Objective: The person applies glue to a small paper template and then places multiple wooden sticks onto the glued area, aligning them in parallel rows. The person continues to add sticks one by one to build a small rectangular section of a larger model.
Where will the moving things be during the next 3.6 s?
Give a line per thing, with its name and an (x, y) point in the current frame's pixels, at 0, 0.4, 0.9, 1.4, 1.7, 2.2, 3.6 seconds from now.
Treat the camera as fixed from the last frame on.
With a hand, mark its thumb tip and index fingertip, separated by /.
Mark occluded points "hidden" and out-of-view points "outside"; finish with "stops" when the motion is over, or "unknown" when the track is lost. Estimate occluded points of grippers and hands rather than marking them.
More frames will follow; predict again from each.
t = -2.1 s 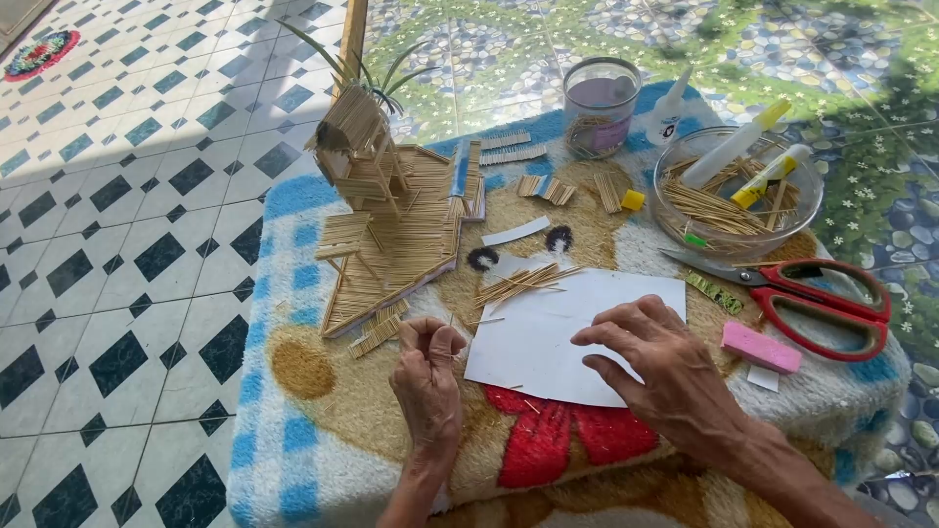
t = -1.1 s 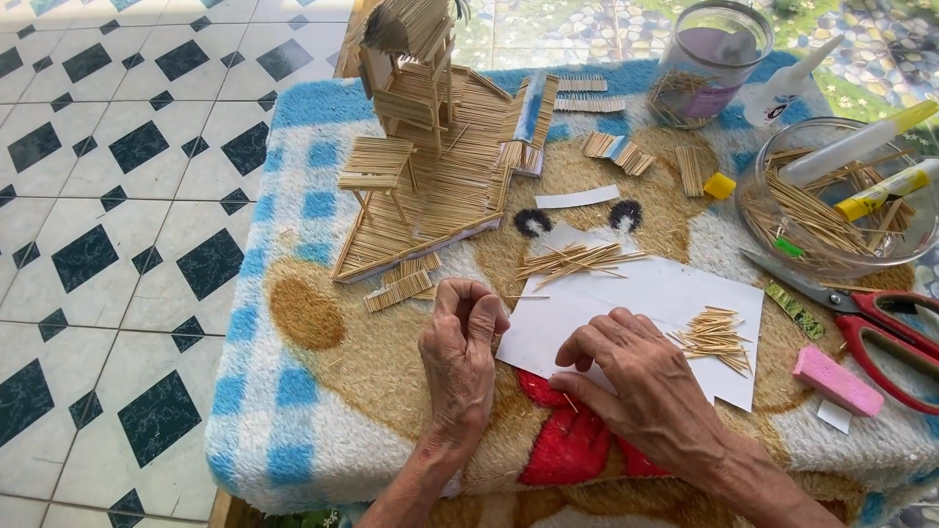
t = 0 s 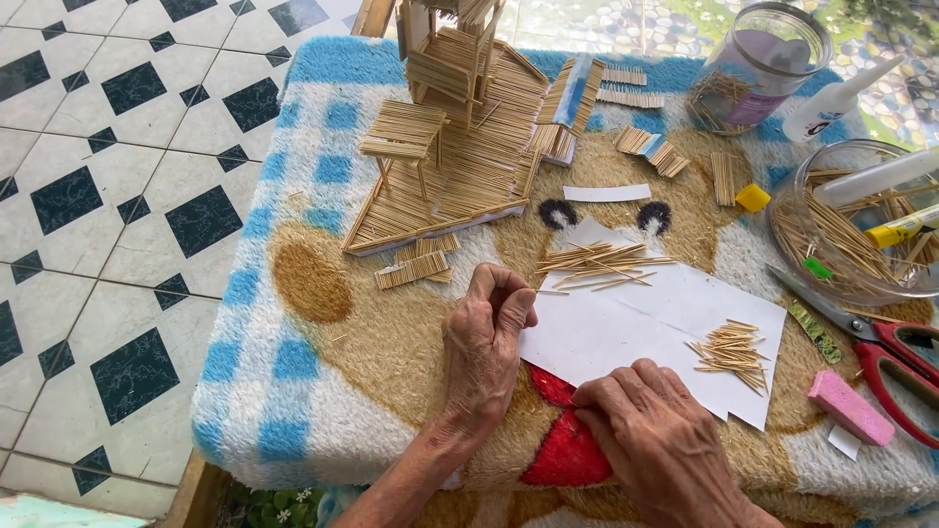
narrow white paper strip: (606, 194) (606, 194) (606, 194) (606, 194) (606, 194) (599, 195) (666, 207)
tiny wooden stick offcut: (575, 409) (599, 344) (590, 339) (715, 284) hidden hidden hidden
thin toothpick piece: hidden (584, 321) (592, 334) hidden hidden hidden (600, 204)
left hand: (527, 287)/(524, 294) (569, 319)/(559, 323) (585, 339)/(576, 339) (636, 169)/(639, 165) (627, 163)/(628, 150) (580, 141)/(593, 128) (656, 199)/(644, 203)
right hand: (574, 413)/(580, 400) (603, 352)/(602, 348) (597, 345)/(593, 338) (732, 285)/(727, 273) (884, 20)/(878, 13) (659, 181)/(653, 180) (712, 175)/(702, 177)

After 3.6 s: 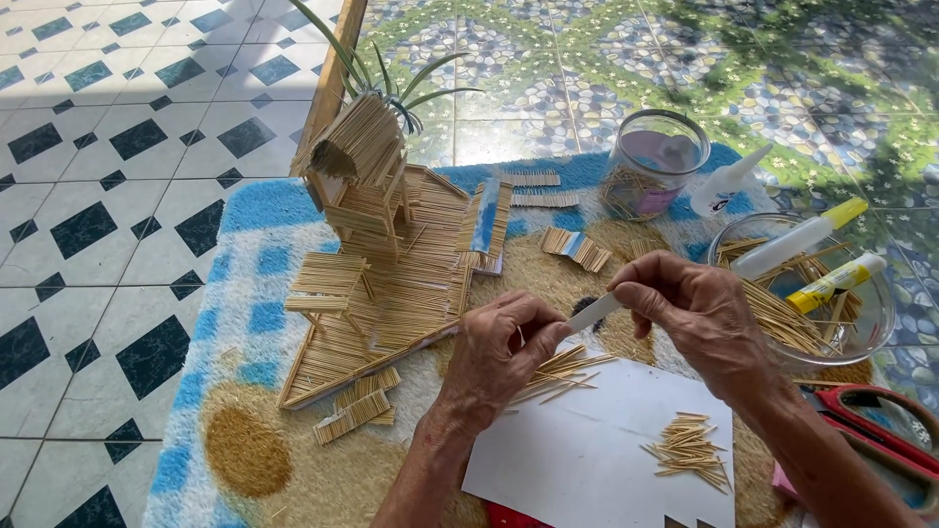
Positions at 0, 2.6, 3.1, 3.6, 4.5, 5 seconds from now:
narrow white paper strip: (593, 312) (607, 460) stops
yellow glue stick: (835, 283) (845, 281) (851, 282) (715, 404) (626, 428) (628, 391)
right hand: (618, 293)/(612, 293) (897, 273)/(890, 261) (879, 275)/(867, 268) (709, 453)/(696, 397) (610, 463)/(612, 423) (609, 425)/(618, 386)

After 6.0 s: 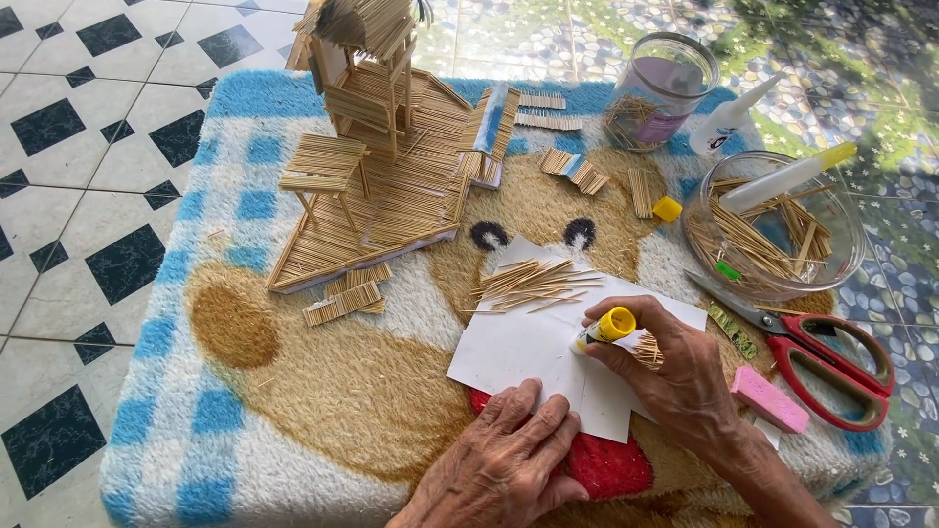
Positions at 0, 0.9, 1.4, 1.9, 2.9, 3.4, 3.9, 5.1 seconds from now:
yellow glue stick: (606, 329) (597, 383) (592, 392) (599, 366) (593, 362) (603, 335) (642, 290) (656, 350)
left hand: (595, 487)/(575, 416) (538, 422)/(549, 420) (539, 419)/(554, 413) (539, 419)/(550, 417) (565, 433)/(565, 410) (573, 442)/(565, 425) (570, 444)/(573, 424) (564, 437)/(574, 423)
right hand: (586, 350)/(599, 317) (578, 400)/(580, 373) (581, 409)/(573, 381) (577, 390)/(606, 363) (574, 363)/(621, 372) (579, 347)/(619, 338) (611, 306)/(642, 287) (602, 362)/(615, 332)

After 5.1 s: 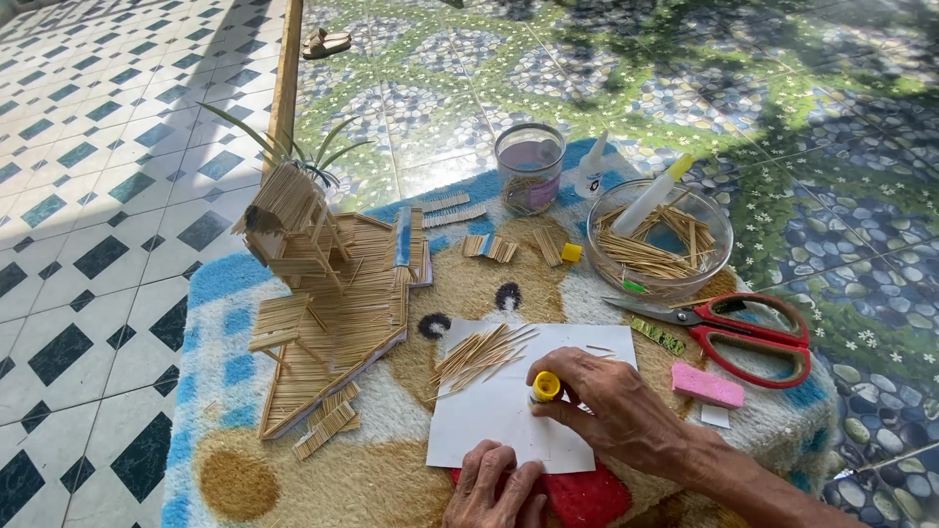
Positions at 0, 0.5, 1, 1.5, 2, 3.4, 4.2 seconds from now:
yellow glue stick: (544, 390) (662, 215) (674, 222) (686, 228) stops
right hand: (532, 410)/(534, 381) (673, 224)/(665, 203) (681, 270)/(639, 241) (552, 360)/(552, 363) (605, 356)/(609, 356) (552, 364)/(554, 364) (557, 445)/(561, 446)

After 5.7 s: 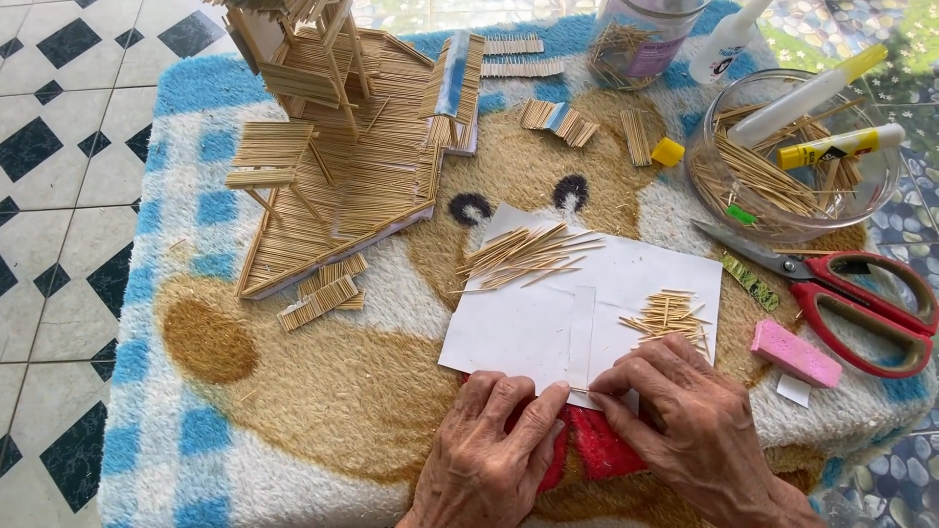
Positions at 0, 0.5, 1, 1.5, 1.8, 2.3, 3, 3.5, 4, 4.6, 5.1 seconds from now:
left hand: (561, 415)/(563, 382) (566, 414)/(568, 379) (569, 417)/(567, 379) (572, 419)/(567, 384) (569, 419)/(567, 381) (567, 417)/(562, 379) (563, 414)/(561, 383) (560, 419)/(560, 383) (558, 196)/(562, 196) (560, 184)/(562, 184) (564, 186)/(564, 191)
right hand: (593, 389)/(603, 396) (592, 392)/(608, 399) (592, 394)/(604, 394) (598, 389)/(602, 392) (602, 389)/(605, 392) (607, 387)/(606, 387) (600, 392)/(603, 396) (601, 394)/(607, 397) (581, 334)/(582, 347) (743, 308)/(738, 288) (691, 280)/(704, 281)

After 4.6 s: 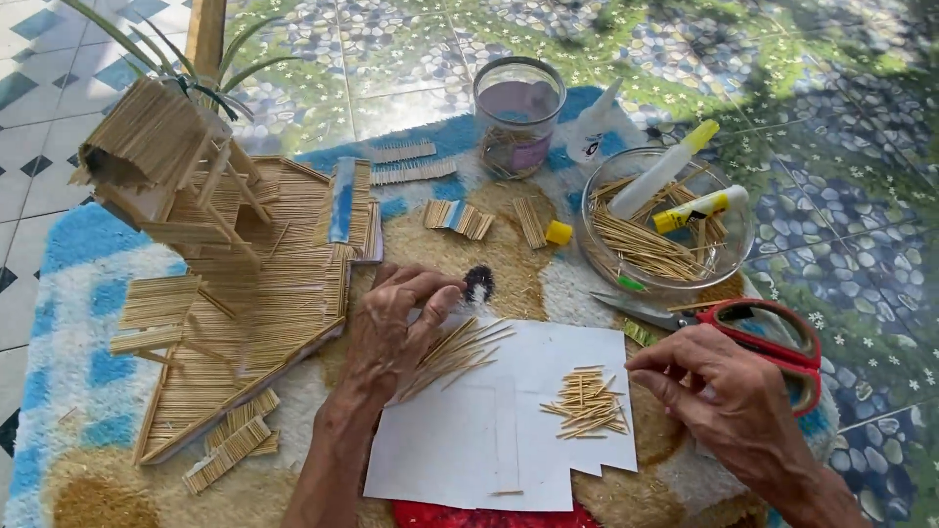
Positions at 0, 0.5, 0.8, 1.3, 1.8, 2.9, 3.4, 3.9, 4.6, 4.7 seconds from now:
short wooden stick: hidden hidden hidden (571, 388) (524, 474) (594, 406) (593, 411) (571, 440) (540, 480) (553, 475)
left hand: (453, 291)/(461, 284) (456, 293)/(462, 291) (454, 295)/(462, 299) (453, 295)/(456, 303) stops
right hand: (642, 379)/(635, 360) (594, 357)/(606, 355) (584, 394)/(585, 388) (584, 392)/(577, 378) (535, 480)/(532, 466) (599, 409)/(601, 399) (599, 416)/(603, 409) (517, 474)/(524, 468) (566, 465)/(554, 466) (574, 462)/(563, 461)

